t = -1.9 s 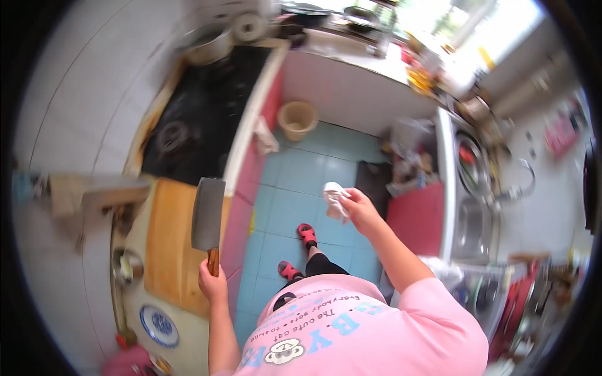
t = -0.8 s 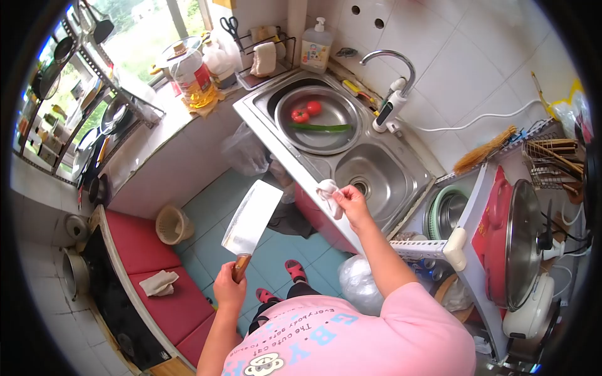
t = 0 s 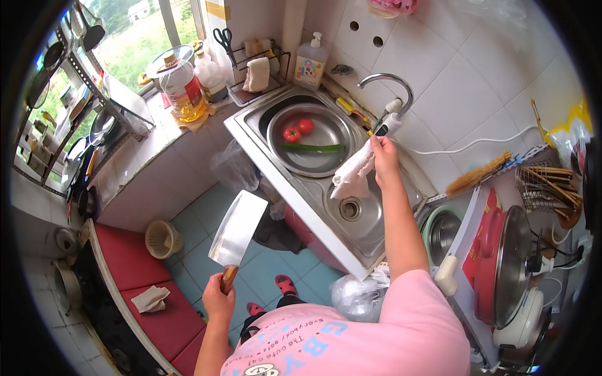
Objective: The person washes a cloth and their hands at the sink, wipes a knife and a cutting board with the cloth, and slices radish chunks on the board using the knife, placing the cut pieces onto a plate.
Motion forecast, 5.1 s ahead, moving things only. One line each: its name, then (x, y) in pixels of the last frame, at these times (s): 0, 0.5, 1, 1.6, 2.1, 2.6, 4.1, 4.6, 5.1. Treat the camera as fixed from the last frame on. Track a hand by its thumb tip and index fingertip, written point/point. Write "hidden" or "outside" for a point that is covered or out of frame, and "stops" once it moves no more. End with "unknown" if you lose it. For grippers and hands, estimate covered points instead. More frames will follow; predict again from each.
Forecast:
cleaver with wooden handle: (237, 232) (231, 226) (237, 224) (214, 236) (160, 323) outside outside outside outside
white dishcloth: (354, 172) (382, 46) (389, 92) (384, 92) (384, 92) hidden hidden hidden hidden
left hand: (230, 284)/(222, 276) (227, 281)/(218, 272) (230, 280)/(221, 271) (214, 293)/(205, 284) (195, 357)/(184, 354) outside outside outside outside
right hand: (372, 135)/(370, 142) (429, 54)/(424, 54) (405, 107)/(400, 108) (367, 178)/(367, 172) (220, 273)/(220, 266) outside outside outside outside

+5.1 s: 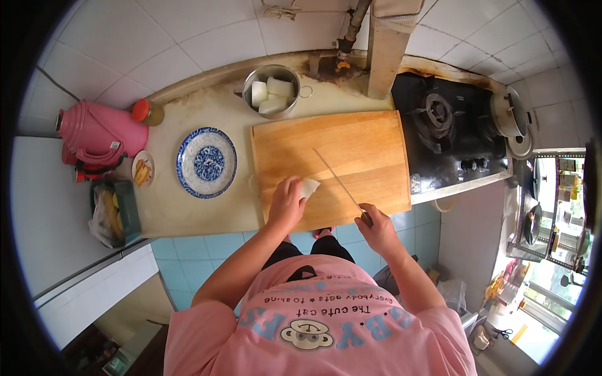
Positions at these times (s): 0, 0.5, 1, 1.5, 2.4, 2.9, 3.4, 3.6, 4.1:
cleaver with wooden handle: (340, 181) (317, 190) (317, 187) (313, 181) (305, 183) (309, 188) (299, 184) (292, 180) (290, 180)
white radish chunk: (309, 188) (308, 184) (303, 183) (303, 182) (299, 187) (298, 191) stops
left hand: (304, 196)/(301, 181) (299, 200)/(304, 188) (300, 200)/(304, 188) (301, 201)/(303, 190) (299, 200)/(302, 190) (298, 202)/(301, 193) stops
right hand: (359, 219)/(363, 208) (353, 215)/(350, 204) (347, 208)/(348, 198) (340, 206)/(341, 196) (334, 203)/(336, 196) (335, 206)/(338, 198) (333, 206)/(337, 199) (325, 202)/(329, 196) (325, 204)/(330, 198)

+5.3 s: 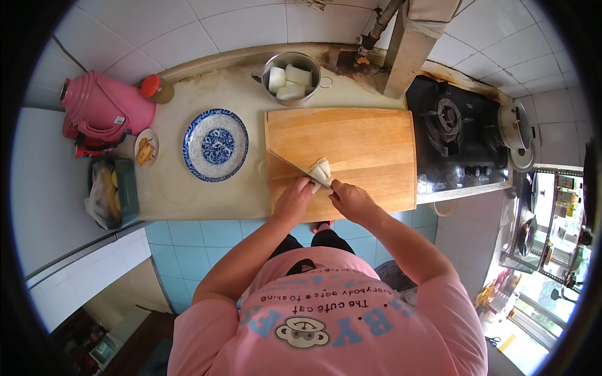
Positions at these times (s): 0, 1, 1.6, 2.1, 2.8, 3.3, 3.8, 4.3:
right hand: (332, 198)/(338, 192) (336, 202)/(341, 198) (341, 206)/(348, 201) (329, 198)/(337, 193) (340, 208)/(347, 203) (333, 201)/(340, 197) (338, 208)/(344, 203) (332, 202)/(340, 199)

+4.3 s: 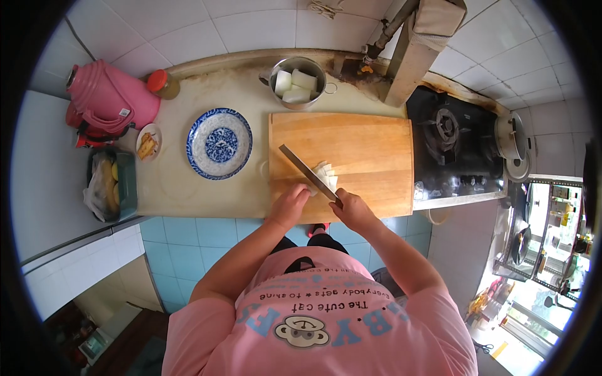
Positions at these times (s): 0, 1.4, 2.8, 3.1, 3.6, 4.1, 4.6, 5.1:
right hand: (332, 204)/(340, 201) (344, 206)/(352, 204) (341, 207)/(349, 205) (345, 211)/(353, 207) (339, 205)/(347, 203) stops

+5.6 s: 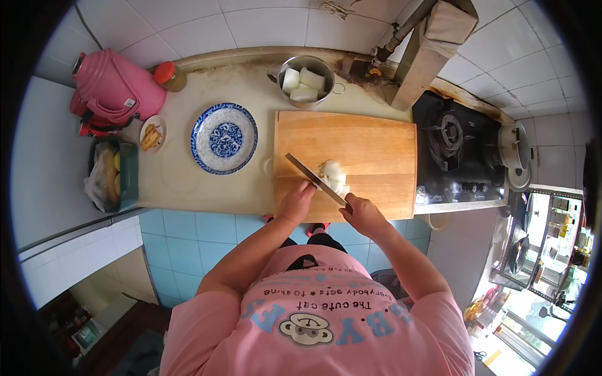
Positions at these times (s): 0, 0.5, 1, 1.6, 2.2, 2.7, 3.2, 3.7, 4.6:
cleaver with wooden handle: (315, 179) (312, 179) (318, 180) (316, 178) (332, 171) (339, 206) (323, 213) (325, 215) (367, 197)
white radish chunk: (320, 185) (318, 184) (317, 186) (315, 186) (328, 183) (357, 181) (357, 186) (364, 188) (357, 180)
left hand: (311, 193)/(314, 189) (311, 192)/(315, 187) (312, 191)/(314, 188) (312, 190)/(313, 188) (312, 190)/(315, 184) (328, 198)/(334, 188) (327, 182)/(334, 171) (338, 188)/(347, 169) (336, 184)/(333, 163)
right hand: (342, 210)/(350, 207) (339, 208)/(346, 205) (343, 213)/(352, 210) (338, 210)/(347, 208) (350, 214)/(358, 208) (361, 226)/(365, 216) (358, 230)/(360, 223) (355, 227)/(355, 220) (371, 225)/(368, 226)

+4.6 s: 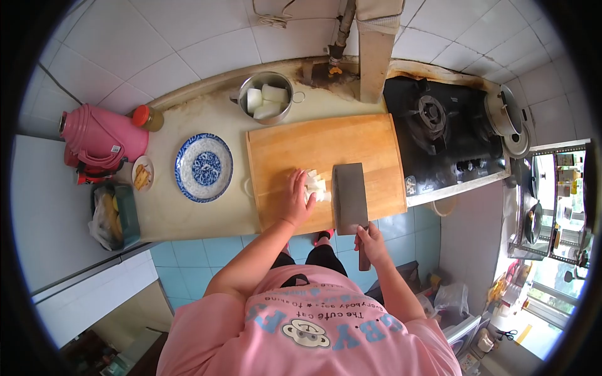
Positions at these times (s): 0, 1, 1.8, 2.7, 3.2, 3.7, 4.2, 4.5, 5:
cleaver with wooden handle: (350, 199) (306, 196) (218, 171) (213, 180) (218, 181) (229, 176) (300, 177) (342, 191) (352, 190)
white radish chunk: (315, 187) (304, 175) (212, 159) (212, 165) stops
white radish chunk: (267, 111) (267, 111) (267, 111) (267, 111) (267, 111) (267, 111) (267, 111) (272, 106) (280, 123)
left hand: (314, 193)/(306, 173) (305, 182)/(295, 167) (205, 154)/(197, 149) (177, 150)/(190, 144) (181, 147)/(186, 145) (198, 163)/(191, 148) (258, 106)/(258, 87) (267, 115)/(272, 97) (276, 136)/(281, 121)
right hand: (358, 227)/(356, 229) (303, 231)/(307, 227) (224, 204)/(232, 200) (233, 217)/(238, 211) (237, 215)/(243, 210) (245, 213)/(253, 208) (304, 224)/(310, 218) (335, 236)/(341, 229) (348, 234)/(354, 231)

